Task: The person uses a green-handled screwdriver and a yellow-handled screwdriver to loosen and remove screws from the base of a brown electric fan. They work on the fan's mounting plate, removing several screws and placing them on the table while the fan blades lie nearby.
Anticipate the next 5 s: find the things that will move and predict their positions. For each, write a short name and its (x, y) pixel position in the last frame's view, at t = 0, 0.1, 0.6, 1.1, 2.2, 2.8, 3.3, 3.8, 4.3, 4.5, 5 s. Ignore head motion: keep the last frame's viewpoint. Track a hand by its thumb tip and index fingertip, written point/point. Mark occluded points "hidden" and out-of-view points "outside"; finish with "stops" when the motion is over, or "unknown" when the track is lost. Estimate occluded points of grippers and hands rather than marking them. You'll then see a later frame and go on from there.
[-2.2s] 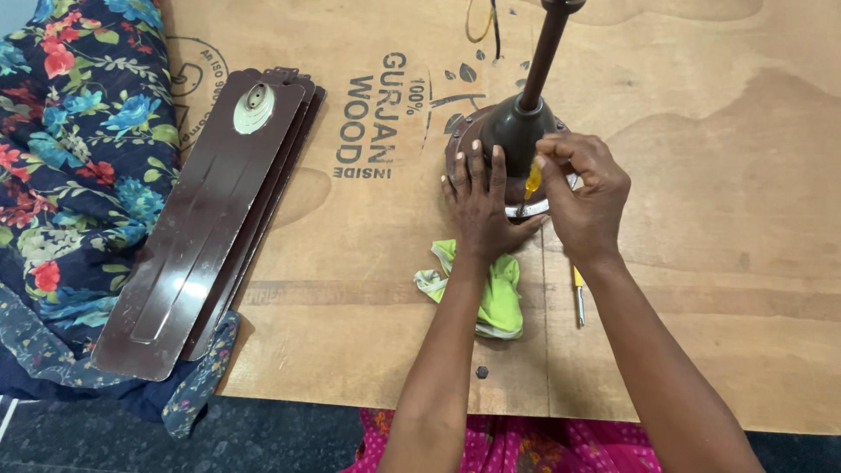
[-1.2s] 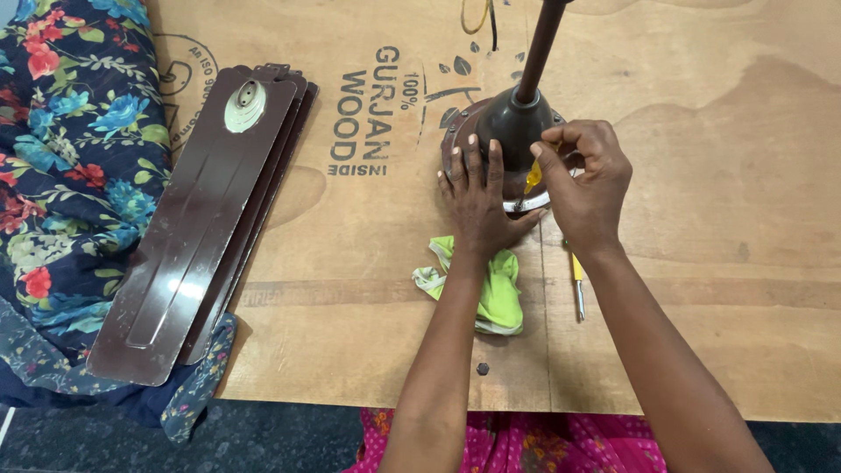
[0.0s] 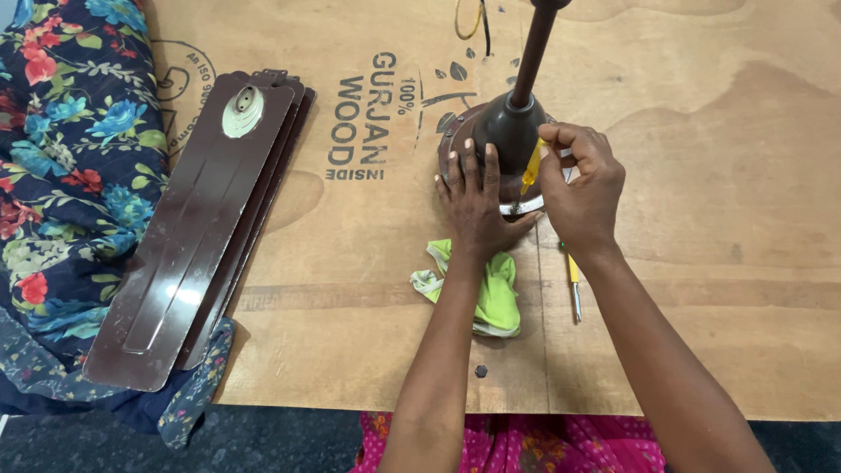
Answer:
yellow-handled screwdriver: (531, 168) (530, 168) (530, 175) (590, 183) hidden hidden (631, 273) hidden hidden hidden (713, 291)
green-handled screwdriver: (572, 265) (572, 265) (572, 265) (572, 265) (572, 265) (572, 265) (572, 265) (590, 265) (563, 240) stops
small dark screw: (514, 208) (514, 208) (516, 208) hidden hidden hidden hidden hidden hidden (673, 228) (673, 234)
left hand: (541, 217)/(488, 144) (541, 218)/(487, 144) (540, 214)/(489, 143) (538, 212)/(488, 149) (530, 210)/(519, 179) (522, 209)/(529, 200) (544, 214)/(548, 207) (580, 212)/(585, 206) (630, 228)/(632, 229) (657, 239)/(660, 235) (650, 235)/(654, 214)
right hand: (545, 149)/(544, 131) (535, 153)/(543, 137) (536, 151)/(538, 139) (614, 154)/(606, 142) (588, 200)/(589, 192) (595, 214)/(599, 211) (624, 207)/(618, 199) (588, 219)/(586, 206) (641, 229)/(649, 227) (671, 236)/(671, 228) (710, 223)/(704, 210)

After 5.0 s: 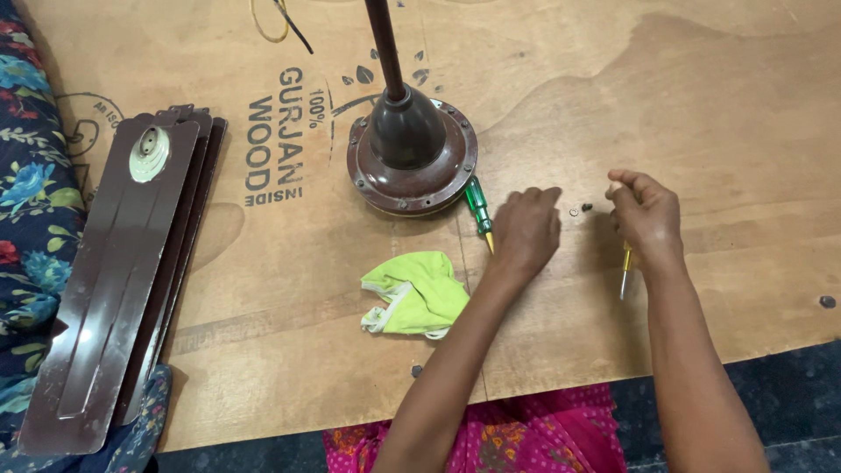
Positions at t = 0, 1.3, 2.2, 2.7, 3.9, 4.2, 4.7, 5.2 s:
yellow-handled screwdriver: (627, 258) (525, 200) (530, 201) (433, 178) (417, 176) (420, 175) (416, 176) (410, 176)
green-handled screwdriver: (485, 229) (499, 158) (299, 134) stops
left hand: (556, 213)/(557, 192) (403, 254)/(393, 244) (402, 184)/(361, 156) stops
right hand: (614, 192)/(608, 180) (512, 164)/(537, 160) (551, 159)/(546, 155) (443, 132)/(456, 116) (417, 164)/(438, 132) (421, 162)/(442, 136) (416, 167)/(433, 141) (410, 167)/(421, 140)

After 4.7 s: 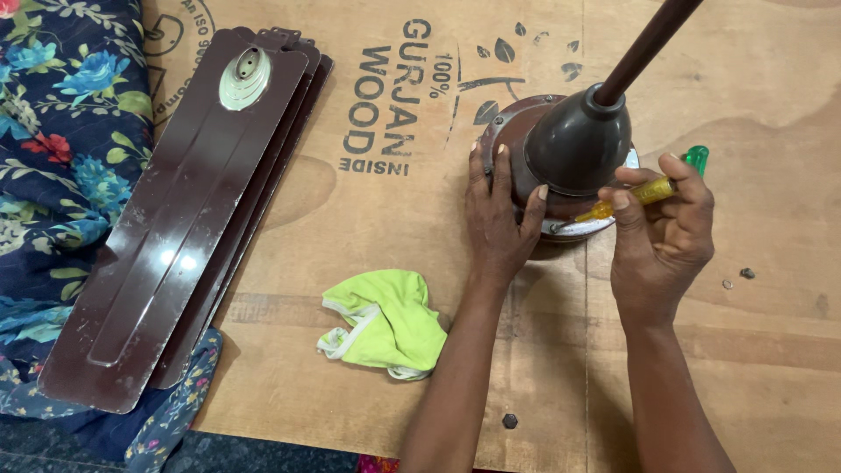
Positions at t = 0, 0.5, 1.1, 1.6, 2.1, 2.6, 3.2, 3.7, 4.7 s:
yellow-handled screwdriver: (612, 204) (603, 201) (595, 199) (590, 199) (590, 201) (584, 209) (585, 200) (586, 197) (591, 202)
left hand: (544, 189)/(500, 148) (540, 190)/(499, 146) (546, 186)/(522, 144) stops
right hand: (616, 193)/(658, 167) (606, 189)/(641, 161) (586, 194)/(623, 165) (576, 198)/(612, 164) (582, 196)/(611, 158) (580, 208)/(583, 185) (575, 187)/(592, 157) (585, 185)/(607, 153) (592, 192)/(616, 165)

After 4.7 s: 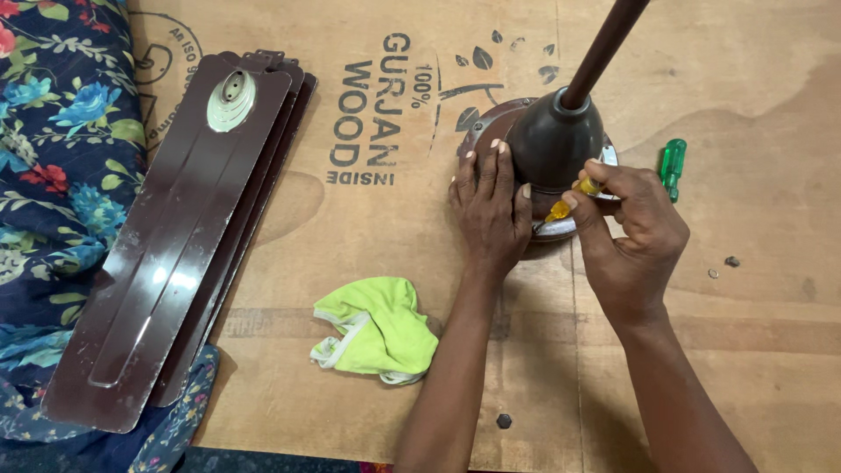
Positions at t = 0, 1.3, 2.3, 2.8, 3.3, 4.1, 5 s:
right hand: (568, 192)/(587, 165) (549, 207)/(567, 171) (563, 203)/(574, 162) (556, 199)/(566, 164) (564, 188)/(577, 152) (551, 195)/(575, 162) (557, 206)/(564, 166)

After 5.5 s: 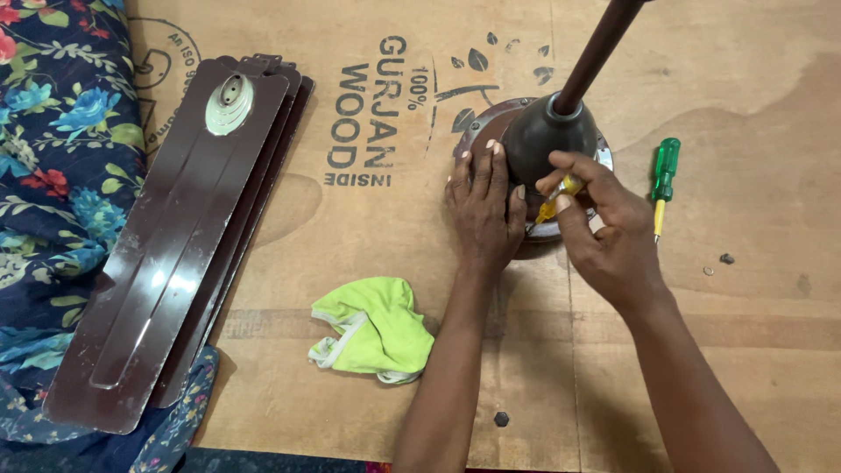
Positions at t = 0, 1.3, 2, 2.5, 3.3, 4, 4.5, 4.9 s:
yellow-handled screwdriver: (555, 201) (551, 204) (549, 202) (556, 209) (539, 218) (537, 216) (529, 219) (548, 210)
right hand: (563, 197)/(558, 157) (558, 205)/(554, 172) (543, 201)/(553, 166) (564, 207)/(562, 171) (550, 212)/(550, 199) (565, 159)/(563, 152) (550, 165)/(543, 165) (522, 152)/(507, 180)

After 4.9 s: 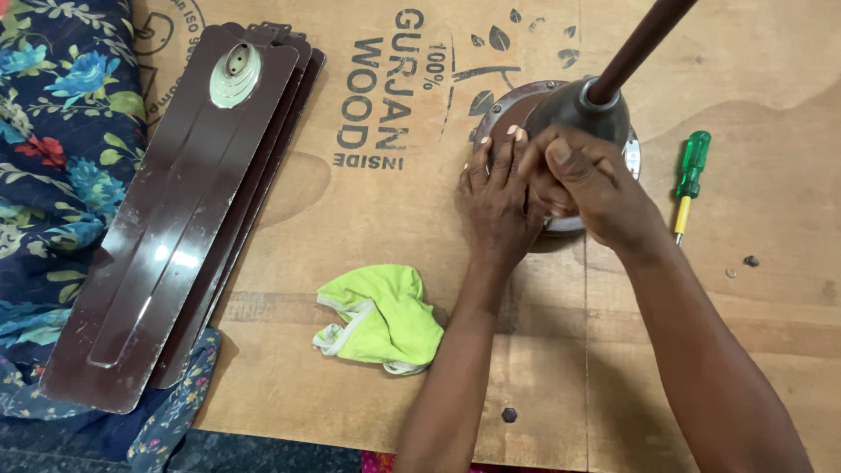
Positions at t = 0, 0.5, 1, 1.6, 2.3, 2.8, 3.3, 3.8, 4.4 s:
yellow-handled screwdriver: (575, 209) (601, 198) (594, 209) (578, 210) (626, 199) (606, 199) (597, 204) (570, 206) (540, 216)
left hand: (546, 186)/(530, 140) (536, 180)/(518, 134) (535, 180)/(518, 135) (533, 177)/(516, 136) (531, 175)/(517, 131) (532, 174)/(518, 132) (502, 210)/(501, 175) (533, 231)/(518, 213) (526, 223)/(519, 216)
right hand: (554, 146)/(533, 174) (682, 154)/(597, 175) (616, 165)/(612, 128) (610, 143)/(575, 150) (741, 168)/(633, 181) (694, 162)/(604, 172) (681, 161)/(601, 167) (640, 155)/(574, 163) (589, 162)/(567, 189)

